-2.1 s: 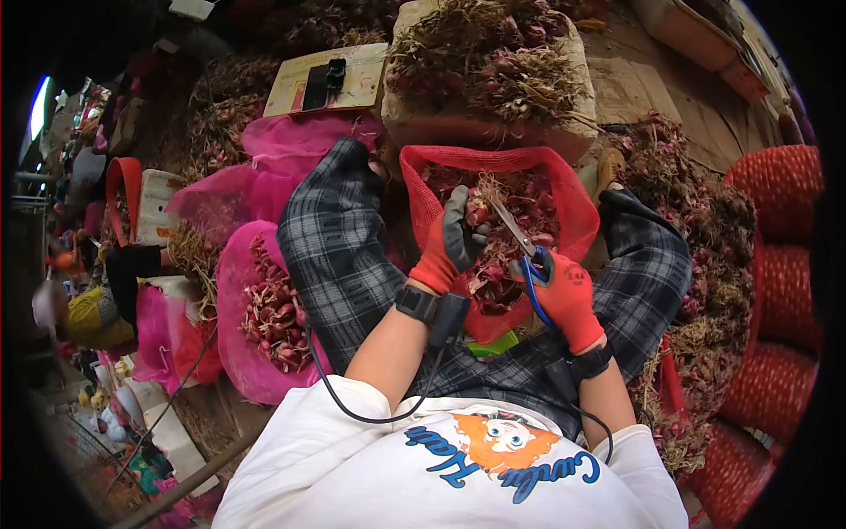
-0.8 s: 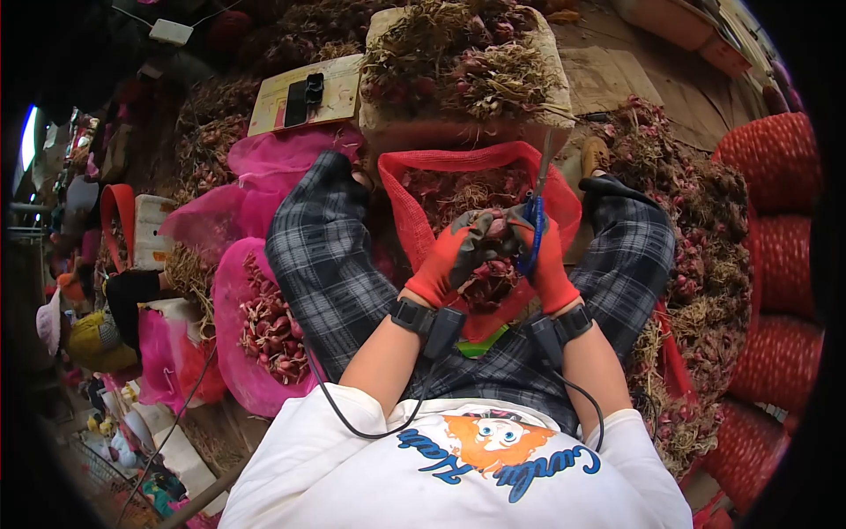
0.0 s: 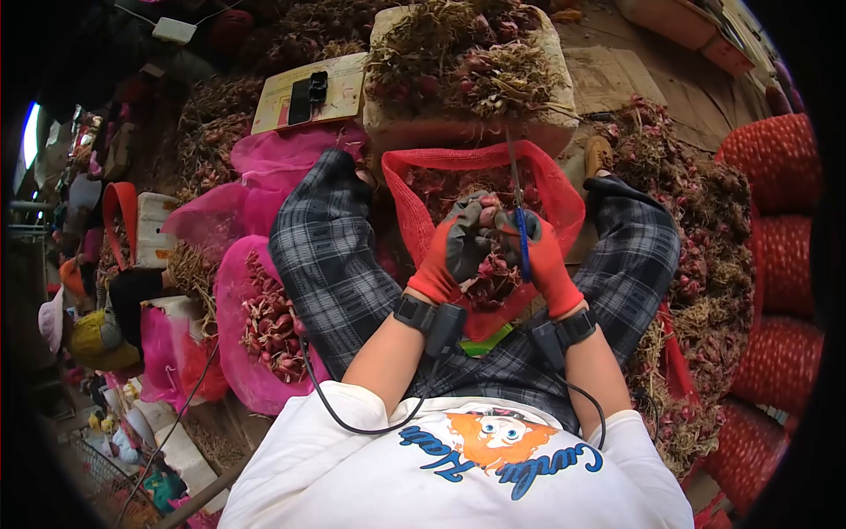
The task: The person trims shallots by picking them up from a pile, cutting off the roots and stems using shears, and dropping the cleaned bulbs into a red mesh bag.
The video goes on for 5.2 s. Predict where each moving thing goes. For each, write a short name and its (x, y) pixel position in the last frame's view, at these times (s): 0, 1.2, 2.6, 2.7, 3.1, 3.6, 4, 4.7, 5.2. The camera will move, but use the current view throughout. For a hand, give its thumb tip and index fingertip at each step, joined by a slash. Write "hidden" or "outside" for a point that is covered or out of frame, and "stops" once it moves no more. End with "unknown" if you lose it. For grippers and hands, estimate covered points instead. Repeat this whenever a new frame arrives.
blue-handled shears: (520, 212) (515, 237) (504, 237) (506, 237) (530, 223) (548, 204) (547, 200) (505, 222) (528, 209)
red shallot cluster: (488, 212) (455, 192) (444, 201) (453, 206) (475, 197) (497, 225) (498, 219) (492, 217) (498, 236)
left hand: (473, 207)/(486, 198) (436, 186)/(445, 170) (427, 179)/(453, 183) (437, 183)/(466, 187) (473, 191)/(472, 172) (487, 227)/(496, 213) (495, 222)/(501, 213) (480, 217)/(491, 214) (472, 220)/(481, 223)
right hand: (505, 231)/(506, 222) (509, 257)/(523, 246) (506, 257)/(523, 239) (508, 257)/(524, 239) (520, 246)/(521, 233) (524, 229)/(521, 215) (521, 221)/(523, 213) (495, 240)/(496, 231) (508, 228)/(504, 215)

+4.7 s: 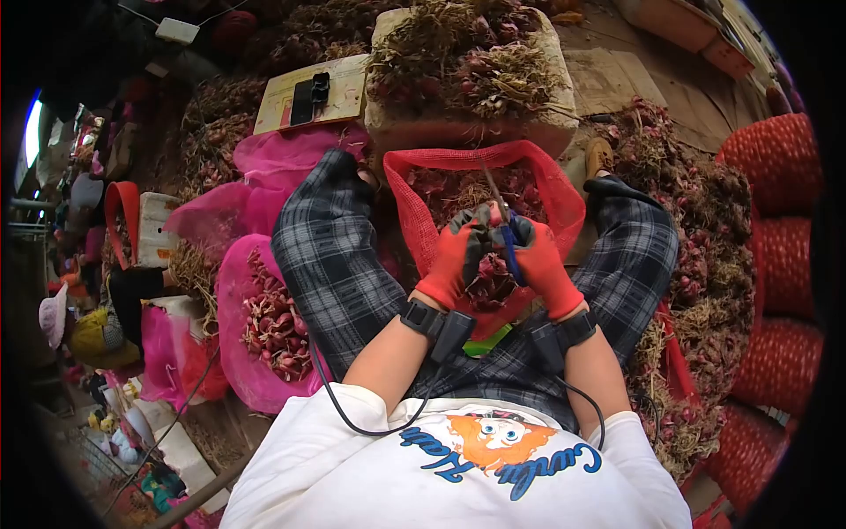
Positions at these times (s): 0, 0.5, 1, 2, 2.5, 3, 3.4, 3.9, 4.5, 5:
blue-handled shears: (505, 221) (528, 208) (528, 210) (553, 197) (545, 197) (531, 201) (546, 196) (531, 197) (557, 187) (563, 184)
red shallot cluster: (492, 216) (498, 235) (497, 234) (505, 229) (497, 224) (508, 225) (517, 221) (512, 216) (521, 216) (524, 198)
left hand: (480, 216)/(491, 213) (472, 220)/(481, 222) (484, 222)/(496, 218) (491, 216)/(506, 223) (480, 211)/(490, 205) (500, 241)/(502, 223) (505, 235)/(511, 220) (487, 233)/(480, 207) (510, 233)/(512, 207) (479, 215)/(474, 193)
right hand: (495, 239)/(496, 230) (507, 227)/(504, 213) (514, 232)/(507, 218) (533, 221)/(527, 213) (519, 227)/(516, 206) (512, 217)/(516, 205) (522, 213)/(524, 205) (517, 213)/(511, 212) (536, 197)/(533, 195) (539, 198)/(533, 191)

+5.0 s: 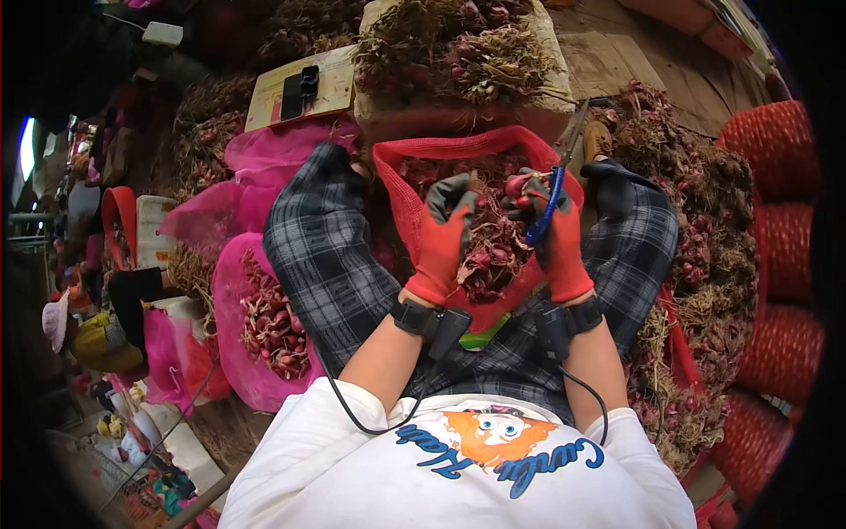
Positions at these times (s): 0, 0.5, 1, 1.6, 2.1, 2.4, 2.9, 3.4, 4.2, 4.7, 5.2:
blue-handled shears: (559, 171) (529, 187) (498, 194) (515, 196) (541, 188) (526, 188) (534, 190) (520, 188) (526, 189) (519, 192) (535, 184)
red shallot cluster: (518, 186) (499, 207) (487, 216) (490, 225) (474, 203) (495, 209) (496, 217) (495, 218) (486, 217) (486, 225) (493, 218)
left hand: (472, 205)/(466, 182) (483, 210)/(493, 201) (476, 205)/(489, 211) (487, 220)/(503, 220) (469, 195)/(483, 192) (496, 215)/(504, 204) (487, 207)/(496, 199) (494, 225)/(488, 217) (485, 209)/(508, 214) (483, 220)/(497, 219) (487, 223)/(492, 213)
right hand: (534, 186)/(528, 179) (512, 205)/(508, 199) (490, 224)/(494, 203) (502, 229)/(499, 212) (529, 218)/(521, 210) (506, 214)/(503, 198) (518, 222)/(512, 214) (504, 220)/(505, 206) (504, 214)/(502, 192) (509, 217)/(501, 199) (515, 214)/(512, 197)

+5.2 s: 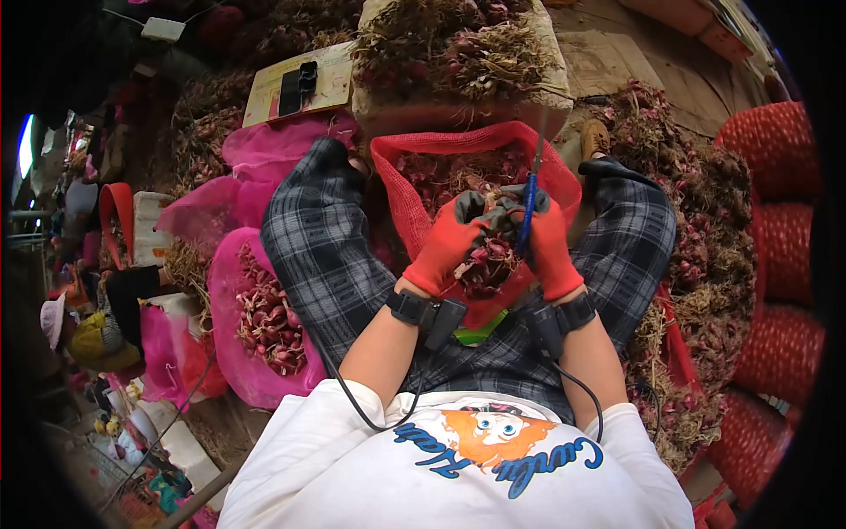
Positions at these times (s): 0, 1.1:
left hand: (485, 217)/(490, 207) (471, 200)/(484, 201)

